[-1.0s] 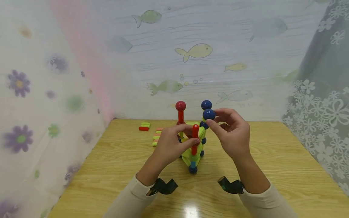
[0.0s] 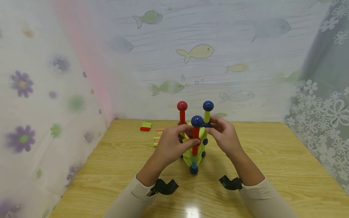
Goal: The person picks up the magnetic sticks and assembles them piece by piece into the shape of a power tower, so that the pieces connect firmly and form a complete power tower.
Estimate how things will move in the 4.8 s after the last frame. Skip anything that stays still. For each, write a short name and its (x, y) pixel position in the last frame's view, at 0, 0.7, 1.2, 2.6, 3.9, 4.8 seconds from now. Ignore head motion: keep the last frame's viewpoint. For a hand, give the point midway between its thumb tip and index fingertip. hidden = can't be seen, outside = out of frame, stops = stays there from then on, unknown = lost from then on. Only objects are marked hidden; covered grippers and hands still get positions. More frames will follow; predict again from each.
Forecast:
magnetic stick-and-ball tower: (195, 140) (204, 135) stops
short lime-green magnetic stick: (207, 116) (219, 125) (219, 125) (219, 125) (219, 125) (199, 128)
dark blue magnetic ball: (208, 106) (222, 113) (222, 113) (222, 113) (222, 113) (199, 116)
short red magnetic stick: (182, 116) (206, 109) (206, 109) (206, 109) (206, 109) (218, 116)
red magnetic ball: (182, 106) (207, 98) (207, 98) (207, 98) (207, 98) (220, 105)
short red magnetic stick: (196, 133) (193, 123) (193, 121) (193, 121) (193, 121) (193, 110)
dark blue magnetic ball: (197, 122) (193, 111) (192, 111) (192, 111) (192, 111) (193, 99)
long lime-green magnetic stick: (156, 145) (163, 144) (166, 143) (205, 126) (207, 122) hidden
left hand: (196, 137) (185, 128) (165, 141) (201, 128) (194, 127) (188, 125)
right hand: (205, 123) (215, 133) stops

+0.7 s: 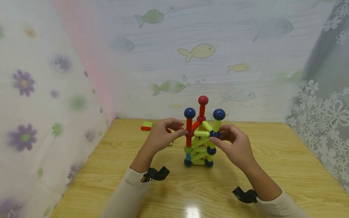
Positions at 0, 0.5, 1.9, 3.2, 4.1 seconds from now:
short lime-green magnetic stick: (216, 125) (216, 125) (216, 125) (216, 125) (196, 128)
dark blue magnetic ball: (219, 114) (218, 114) (218, 114) (218, 114) (198, 117)
short red magnetic stick: (202, 111) (202, 110) (202, 110) (202, 110) (215, 117)
red magnetic ball: (203, 101) (203, 100) (203, 100) (203, 100) (216, 106)
short red magnetic stick: (189, 124) (188, 123) (188, 123) (188, 123) (190, 112)
dark blue magnetic ball: (190, 113) (188, 113) (188, 113) (188, 113) (190, 102)
long lime-green magnetic stick: (163, 144) (166, 143) (199, 127) (202, 123) hidden
left hand: (183, 128) (166, 141) (197, 129) (191, 128) (186, 126)

